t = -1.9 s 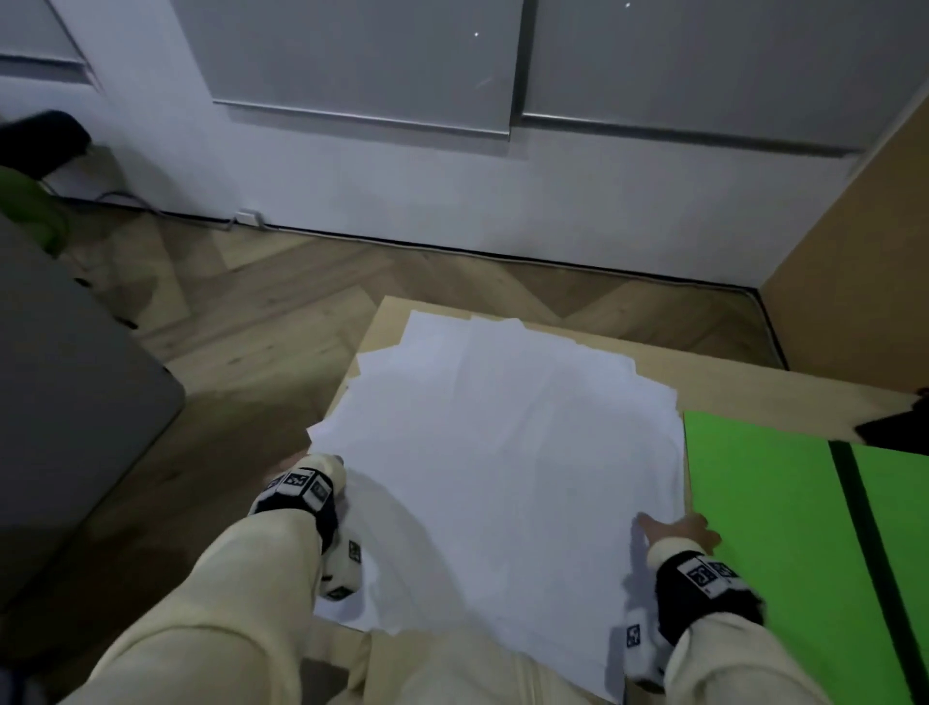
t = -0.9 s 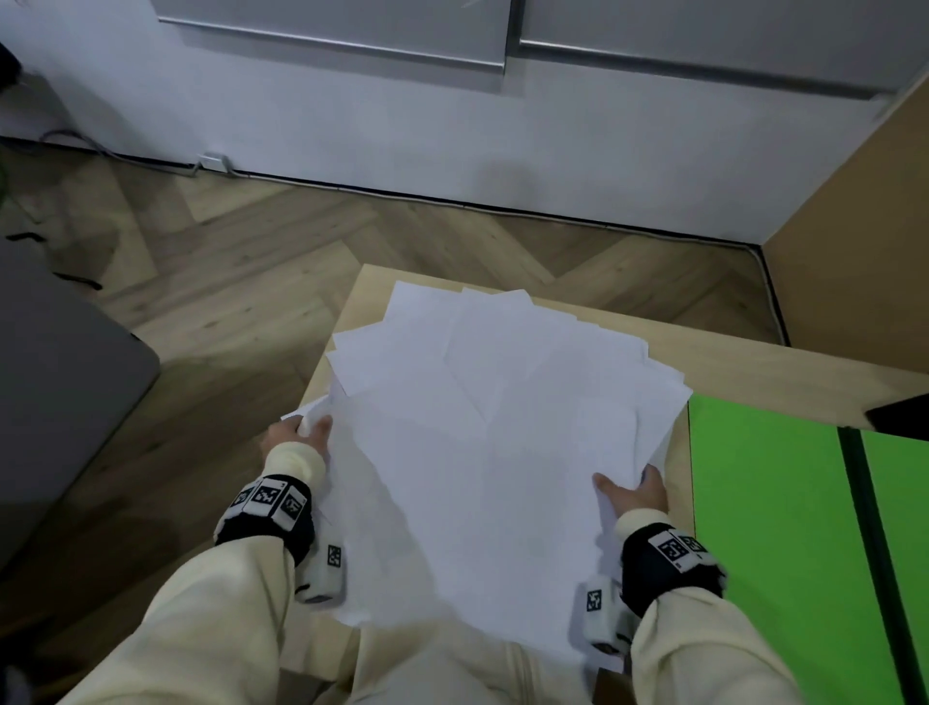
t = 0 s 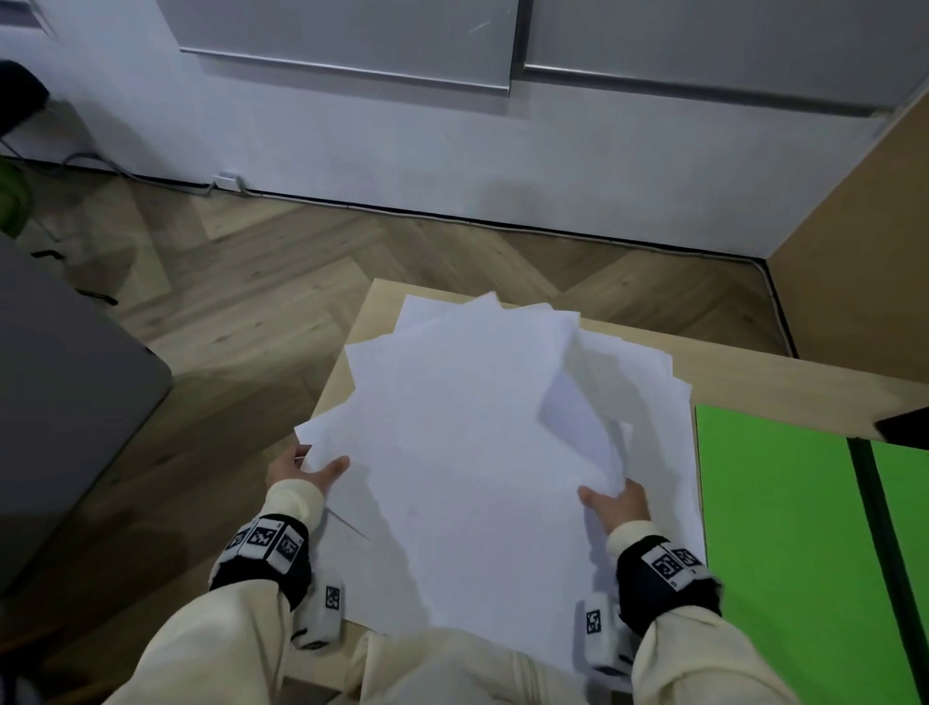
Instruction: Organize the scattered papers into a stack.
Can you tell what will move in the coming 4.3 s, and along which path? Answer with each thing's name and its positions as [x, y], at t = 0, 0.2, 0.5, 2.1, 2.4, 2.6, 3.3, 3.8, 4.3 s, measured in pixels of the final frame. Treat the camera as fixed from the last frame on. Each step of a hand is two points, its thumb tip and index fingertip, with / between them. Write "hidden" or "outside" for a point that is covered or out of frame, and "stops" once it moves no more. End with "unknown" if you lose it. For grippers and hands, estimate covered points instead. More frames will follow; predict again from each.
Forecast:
stack of white papers: [472, 468] [497, 472] [494, 475] [479, 473] [483, 471] [474, 474] [506, 471] [518, 474] [502, 486]
left hand: [347, 460]/[318, 458] [334, 443]/[306, 459] [384, 474]/[341, 482] unknown
right hand: [585, 494]/[596, 491] [631, 507]/[652, 503] [605, 519]/[628, 501] [599, 489]/[623, 490] [635, 497]/[652, 487] [602, 500]/[608, 501] [617, 509]/[655, 511] [624, 524]/[674, 535] [641, 518]/[652, 534]

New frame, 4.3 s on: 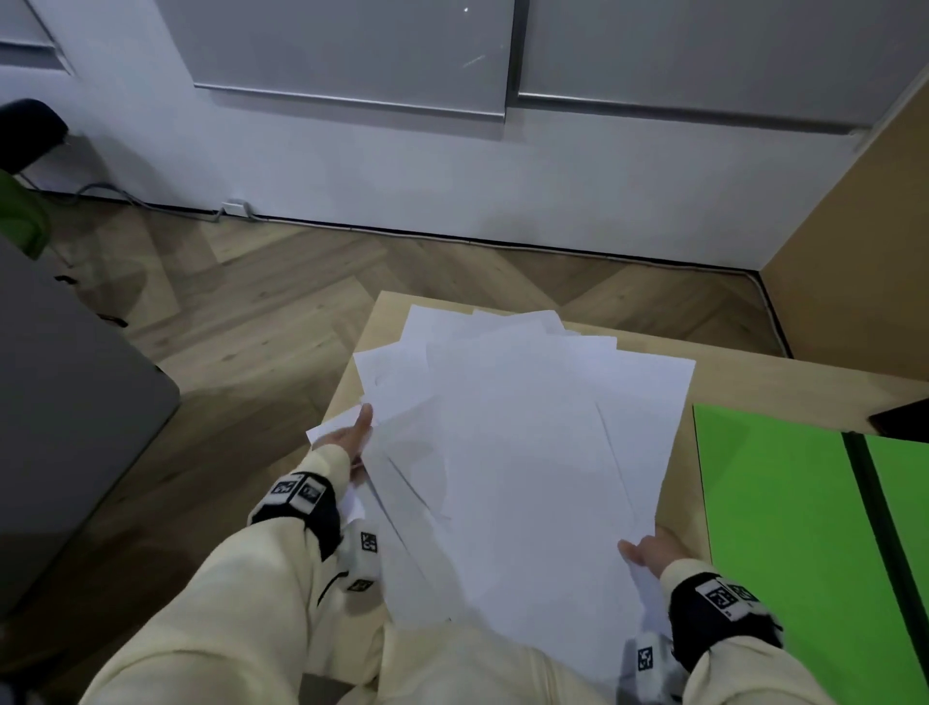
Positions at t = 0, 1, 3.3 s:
stack of white papers: [508, 483] [490, 463] [520, 460]
left hand: [373, 411]/[378, 441] [400, 414]/[397, 447] [315, 474]/[294, 479]
right hand: [644, 510]/[655, 527] [537, 488]/[560, 486] [736, 506]/[746, 519]

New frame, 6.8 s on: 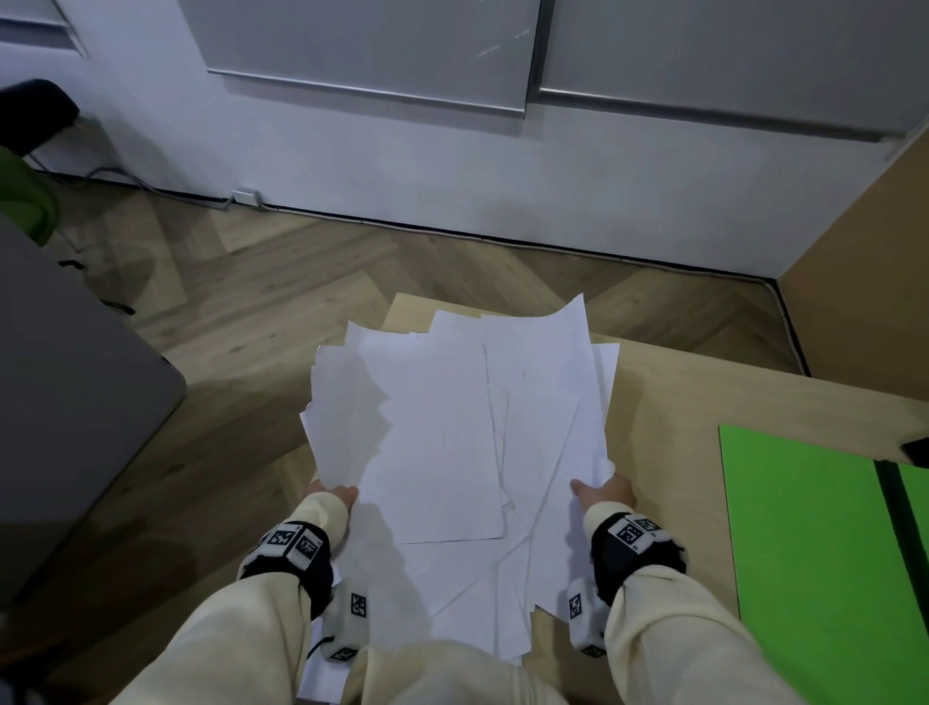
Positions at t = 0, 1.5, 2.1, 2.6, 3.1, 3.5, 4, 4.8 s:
stack of white papers: [457, 480] [514, 516] [510, 508] [496, 508] [496, 504] [461, 492] [479, 492] [501, 494]
left hand: [349, 488]/[325, 491] [428, 490]/[402, 510] [409, 499]/[390, 512] [427, 480]/[401, 501] [433, 501]/[385, 495] [389, 495]/[362, 479] [421, 485]/[384, 471] [444, 481]/[401, 481]
right hand: [577, 481]/[606, 477] [655, 535]/[682, 524] [694, 516]/[712, 508] [625, 522]/[626, 507] [607, 532]/[634, 518] [626, 525]/[614, 509] [545, 511]/[560, 502] [562, 508]/[608, 503]

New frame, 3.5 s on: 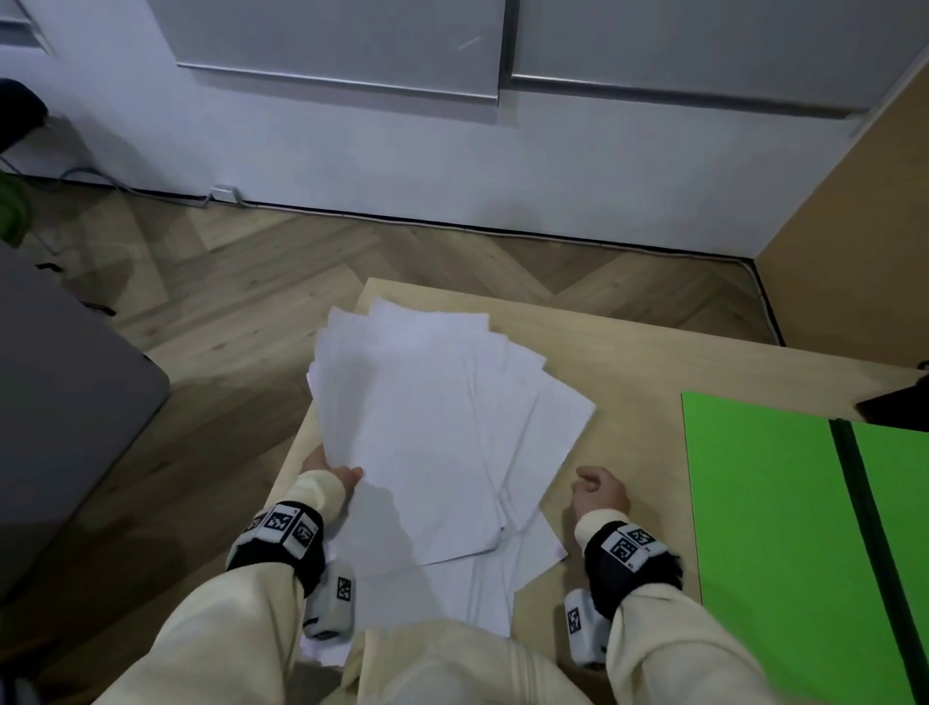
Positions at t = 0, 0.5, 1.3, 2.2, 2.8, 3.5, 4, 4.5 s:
stack of white papers: [433, 465] [449, 463] [471, 465] [470, 470] [500, 366] [519, 294] [516, 317] [529, 295]
left hand: [361, 470]/[336, 456] [393, 459]/[357, 448] [414, 453]/[373, 456] [418, 474]/[374, 460] [417, 393]/[404, 366] [446, 349]/[426, 305] [442, 350]/[438, 299] [444, 259]/[406, 240]
right hand: [590, 488]/[580, 474] [512, 478]/[528, 471] [528, 475]/[575, 470] [526, 471]/[583, 478] [548, 418]/[561, 421] [595, 352]/[620, 338] [595, 362]/[609, 329] [614, 311]/[633, 308]

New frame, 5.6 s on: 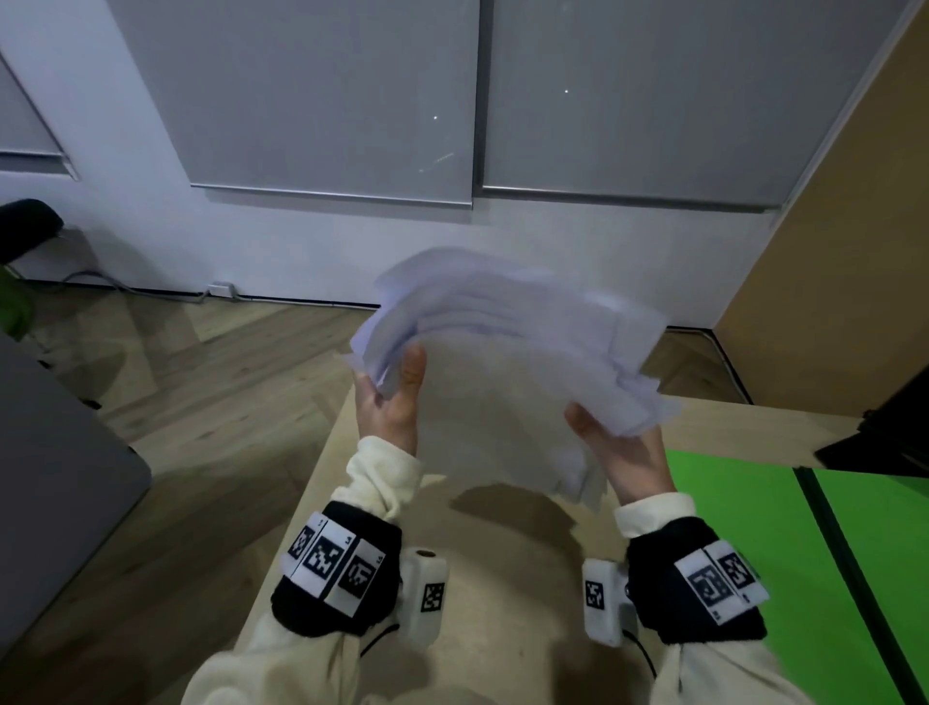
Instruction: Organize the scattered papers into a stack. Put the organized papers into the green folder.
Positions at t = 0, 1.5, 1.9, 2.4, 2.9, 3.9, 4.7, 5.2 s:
stack of white papers: [505, 381] [502, 436] [501, 439] [466, 453] [414, 537] [431, 557] [454, 539] [522, 375]
single white paper sheet: hidden [564, 371] [564, 371] [564, 371] [564, 371] [476, 416] hidden hidden
left hand: [413, 351]/[385, 332] [461, 361]/[437, 374] [458, 423]/[441, 388] [399, 450]/[395, 449] [360, 517]/[327, 533] [376, 544]/[356, 540] [400, 534]/[383, 514] [442, 397]/[437, 384]
right hand: [568, 406]/[586, 383] [585, 392]/[566, 395] [551, 402]/[558, 398] [562, 367]/[561, 363] [506, 519]/[512, 469] [505, 494]/[485, 491] [542, 584]/[528, 579] [565, 397]/[570, 404]

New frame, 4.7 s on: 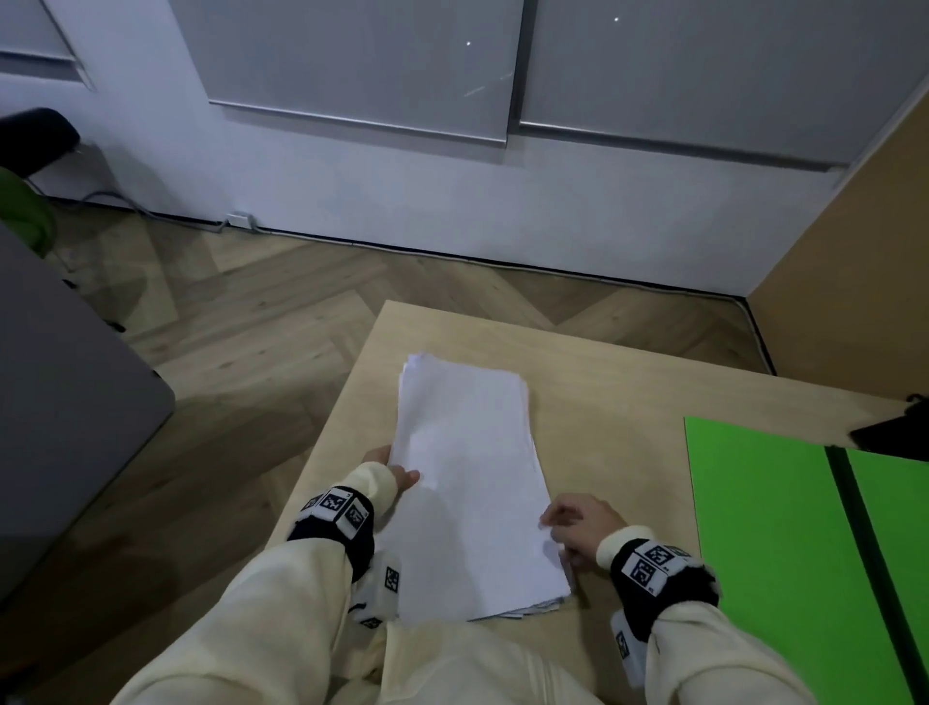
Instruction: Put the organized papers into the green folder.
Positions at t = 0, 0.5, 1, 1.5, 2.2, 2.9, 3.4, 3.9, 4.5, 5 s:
stack of white papers: [472, 487] [562, 328] [563, 394] [550, 382] [556, 406] [549, 393] [551, 388] [525, 428] [525, 425] [541, 389]
left hand: [417, 477]/[402, 456] [474, 344]/[469, 330] [502, 299]/[472, 306] [495, 292]/[484, 326] [502, 333]/[491, 347] [473, 320]/[473, 283] [424, 359]/[422, 357] [435, 384]/[430, 378] [435, 382]/[427, 372] [447, 389]/[434, 371]
right hand: [557, 538]/[543, 531] [607, 354]/[612, 363] [666, 335]/[626, 343] [658, 339]/[636, 340] [601, 398]/[614, 365] [632, 393]/[644, 401] [664, 405]/[667, 407] [647, 403]/[640, 416] [629, 416]/[650, 396] [642, 411]/[646, 407]

